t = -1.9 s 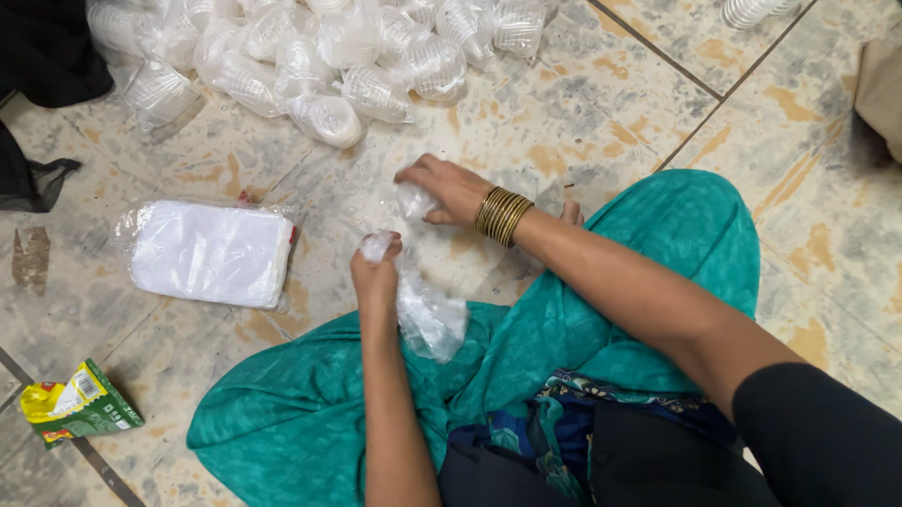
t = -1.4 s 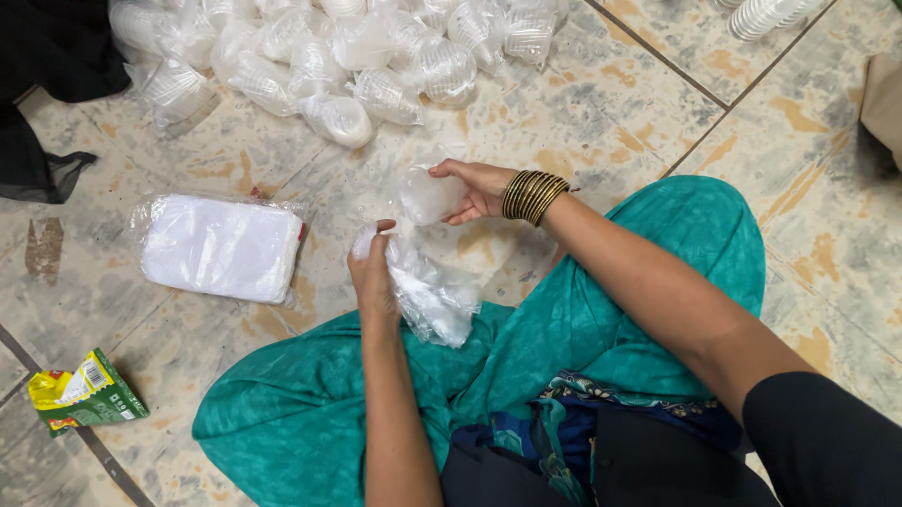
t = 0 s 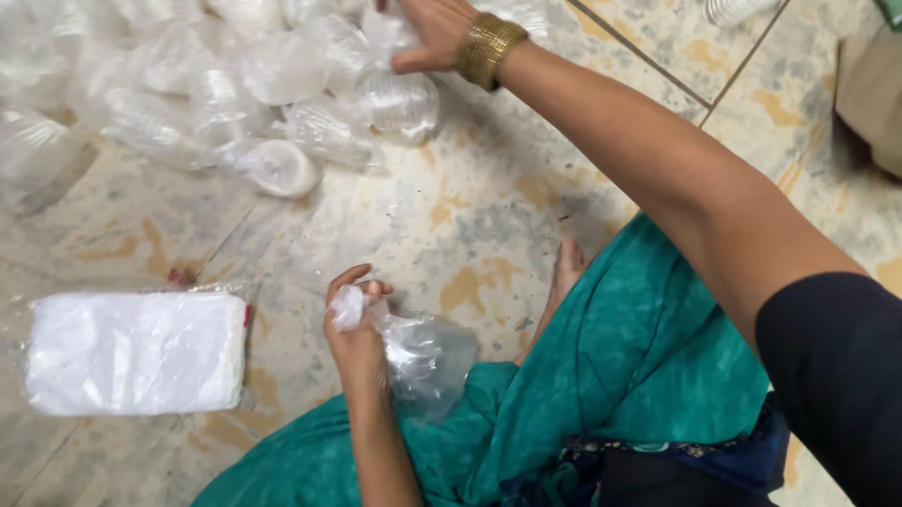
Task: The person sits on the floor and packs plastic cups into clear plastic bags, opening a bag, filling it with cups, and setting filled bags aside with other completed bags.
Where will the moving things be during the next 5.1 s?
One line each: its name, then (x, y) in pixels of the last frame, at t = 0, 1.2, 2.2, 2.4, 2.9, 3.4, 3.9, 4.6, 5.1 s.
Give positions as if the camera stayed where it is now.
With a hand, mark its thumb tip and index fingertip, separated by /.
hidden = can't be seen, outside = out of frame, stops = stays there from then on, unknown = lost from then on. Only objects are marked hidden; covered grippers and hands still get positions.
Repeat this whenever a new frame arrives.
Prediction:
bunch of clear plastic bags: (416, 355) (417, 409) (407, 373) (372, 368) (363, 348) (383, 352) (400, 333) (449, 364) (453, 358)
bagged stack of clear plastic cups: (395, 31) (432, 270) (407, 316) hidden hidden hidden hidden hidden hidden
stack of clear plastic cups: hidden hidden hidden hidden hidden outside (536, 146) hidden hidden
left hand: (378, 283)/(367, 269) (415, 327)/(400, 312) (354, 320)/(355, 311) (308, 324)/(319, 315) (270, 305)/(303, 299) (300, 304)/(334, 298) (299, 300)/(341, 285) (366, 292)/(388, 284) (381, 287)/(387, 304)
right hand: (395, 64)/(379, 5) (450, 215)/(408, 223) (426, 278)/(430, 270) (401, 116)/(406, 102) unknown

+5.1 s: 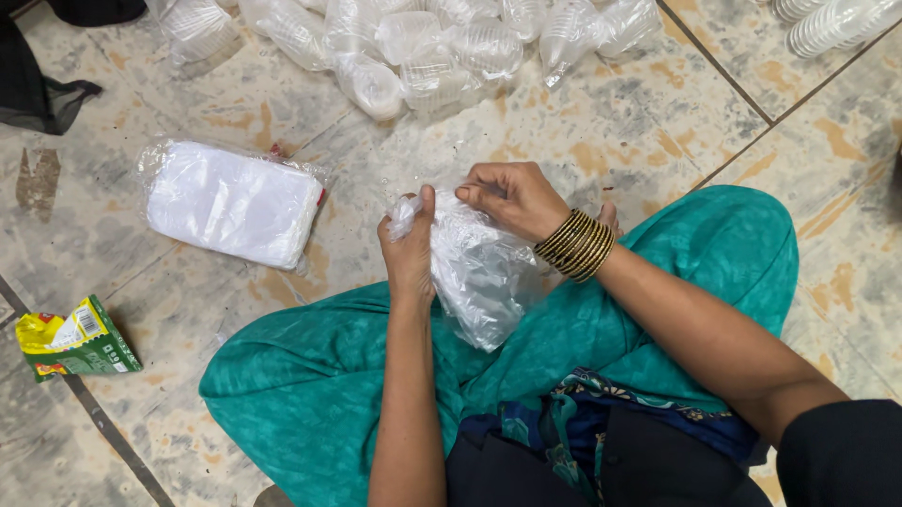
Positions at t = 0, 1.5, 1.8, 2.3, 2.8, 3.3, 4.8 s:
bunch of clear plastic bags: (472, 270) (492, 302) (494, 267) (479, 266) (469, 255) (465, 261) (451, 289)
stack of clear plastic cups: hidden (491, 199) (482, 192) (468, 198) (455, 204) (440, 208) (466, 220)
left hand: (428, 189)/(429, 206) (485, 236)/(490, 234) (459, 215)/(462, 202) (445, 199)/(439, 206) (425, 201)/(430, 202) (416, 203)/(409, 200) (415, 250)/(433, 205)
right hand: (458, 196)/(471, 204) (521, 202)/(515, 186) (503, 194)/(486, 165) (473, 205)/(465, 183) (464, 206)/(459, 190) (455, 194)/(442, 179) (481, 202)/(486, 188)

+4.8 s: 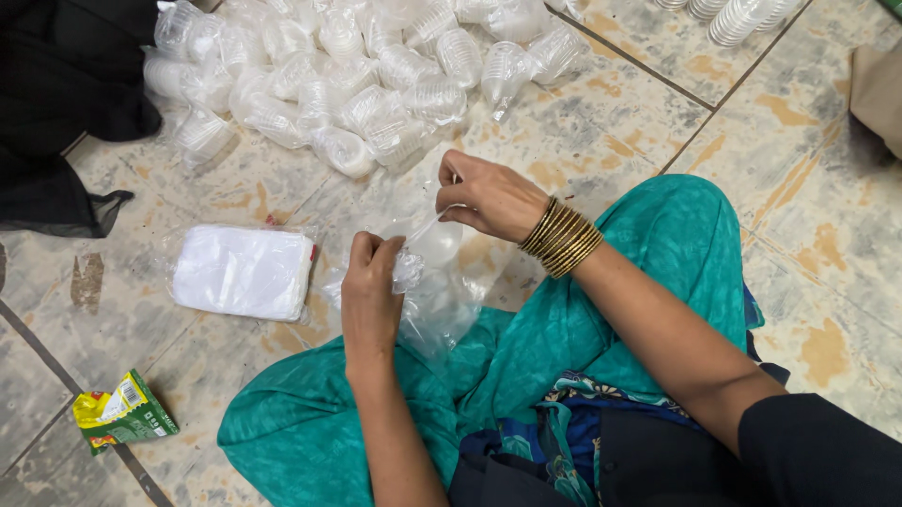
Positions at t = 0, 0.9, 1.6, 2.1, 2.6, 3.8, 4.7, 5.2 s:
bunch of clear plastic bags: (430, 307) (429, 293) (429, 298) (452, 307) (440, 329) (420, 343) (428, 344) (421, 358)
stack of clear plastic cups: (434, 242) (414, 254) (429, 238) (423, 240) (415, 264) (397, 297) (402, 298) (399, 304)
left hand: (392, 277)/(399, 233) (378, 261)/(379, 247) (394, 253)/(386, 244) (449, 246)/(404, 220) (429, 269)/(421, 253) (423, 315)/(394, 289) (430, 309)/(403, 293) (423, 323)/(406, 293)
right hand: (443, 223)/(446, 210) (440, 201)/(438, 200) (443, 203)/(448, 198) (427, 210)/(428, 211) (424, 249)/(421, 229) (411, 297)/(398, 268) (411, 289)/(420, 290) (405, 314)/(397, 283)

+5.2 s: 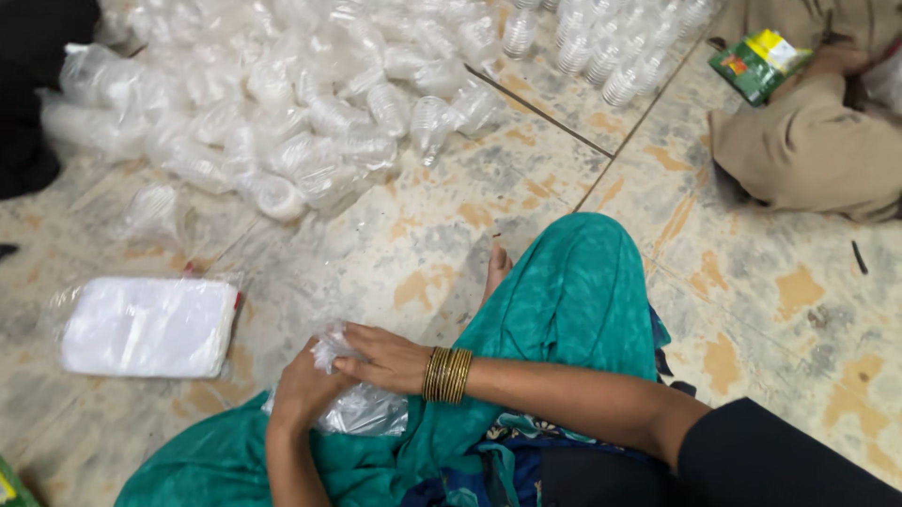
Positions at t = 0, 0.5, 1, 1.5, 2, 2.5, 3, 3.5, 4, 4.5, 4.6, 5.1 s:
bunch of clear plastic bags: (359, 408) (392, 390) (381, 397) (368, 392) (373, 385) (375, 382) (359, 414) (357, 380) (336, 399) (351, 391) (353, 369) (380, 385)
stack of clear plastic cups: (334, 352) (360, 332) (356, 337) (370, 325) (365, 332) (367, 335) (378, 383) (347, 332) (360, 305) (362, 323) (378, 314) (392, 333)
left hand: (360, 370)/(342, 340) (388, 362)/(367, 324) (364, 355)/(333, 301) (342, 350)/(336, 335) (332, 372)/(337, 312) (335, 365)/(338, 334) (327, 399)/(343, 356) (314, 342)/(313, 322) (311, 349)/(304, 322) (309, 326)/(305, 324) (314, 331)/(313, 324) (346, 325)/(347, 322)
right hand: (340, 362)/(331, 331) (375, 304)/(359, 293) (364, 301)/(363, 297) (387, 317)/(377, 303) (386, 310)/(358, 287) (386, 322)/(373, 309) (417, 345)/(412, 349) (365, 278)/(365, 283) (365, 282)/(356, 278) (390, 313)/(388, 305) (379, 332)/(361, 323) (353, 321)/(358, 315)

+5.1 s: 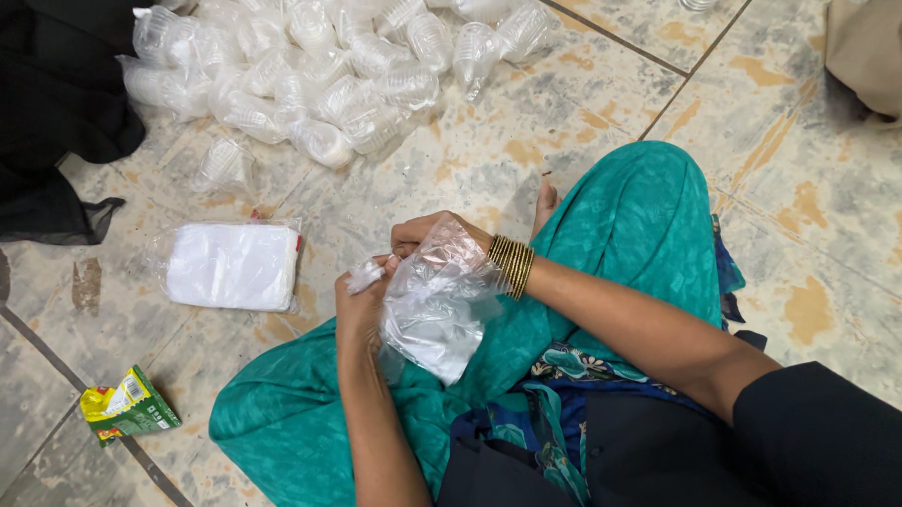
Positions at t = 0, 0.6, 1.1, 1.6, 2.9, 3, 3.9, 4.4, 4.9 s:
bunch of clear plastic bags: (430, 317) (448, 301) (445, 314) (440, 315) (442, 323) (445, 323) (453, 329) (441, 319) (445, 327)
stack of clear plastic cups: (440, 268) (448, 269) (440, 296) (448, 286) (451, 297) (454, 297) (451, 305) (449, 298) (439, 305)
left hand: (396, 260)/(397, 258) (399, 249)/(397, 249) (399, 278)/(394, 253) (389, 254)/(388, 251) (405, 262)/(405, 257) (406, 261)/(406, 257) (402, 277)/(398, 267) (390, 256)/(386, 253) (404, 258)/(397, 259)
right hand: (401, 255)/(406, 250) (413, 248)/(395, 227) (410, 262)/(403, 249) (405, 260)/(407, 245) (406, 249)/(405, 242) (407, 251)/(401, 240) (416, 269)/(419, 260) (407, 264)/(406, 253) (420, 259)/(423, 251)

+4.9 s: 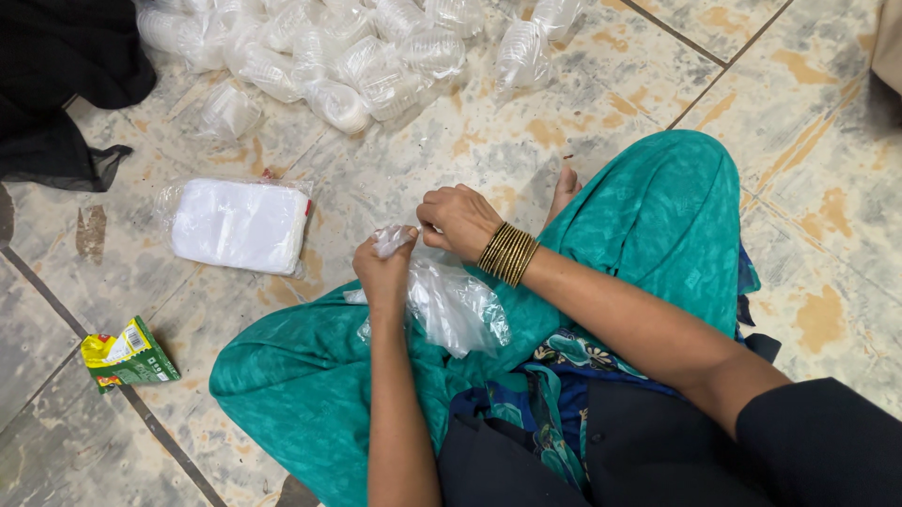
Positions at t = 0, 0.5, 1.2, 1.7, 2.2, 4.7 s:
bunch of clear plastic bags: (448, 304) (446, 288) (420, 290) (420, 300) (419, 266) (439, 247)
stack of clear plastic cups: (444, 282) (430, 250) hidden hidden hidden hidden
stack of clear plastic cups: hidden hidden outside outside (682, 11) hidden
left hand: (412, 232)/(405, 231) (399, 231)/(391, 226) (378, 268)/(370, 248) (374, 255)/(369, 239) (375, 226)/(372, 216) (400, 200)/(396, 202)
right hand: (428, 234)/(432, 226) (425, 249)/(409, 206) outside unknown

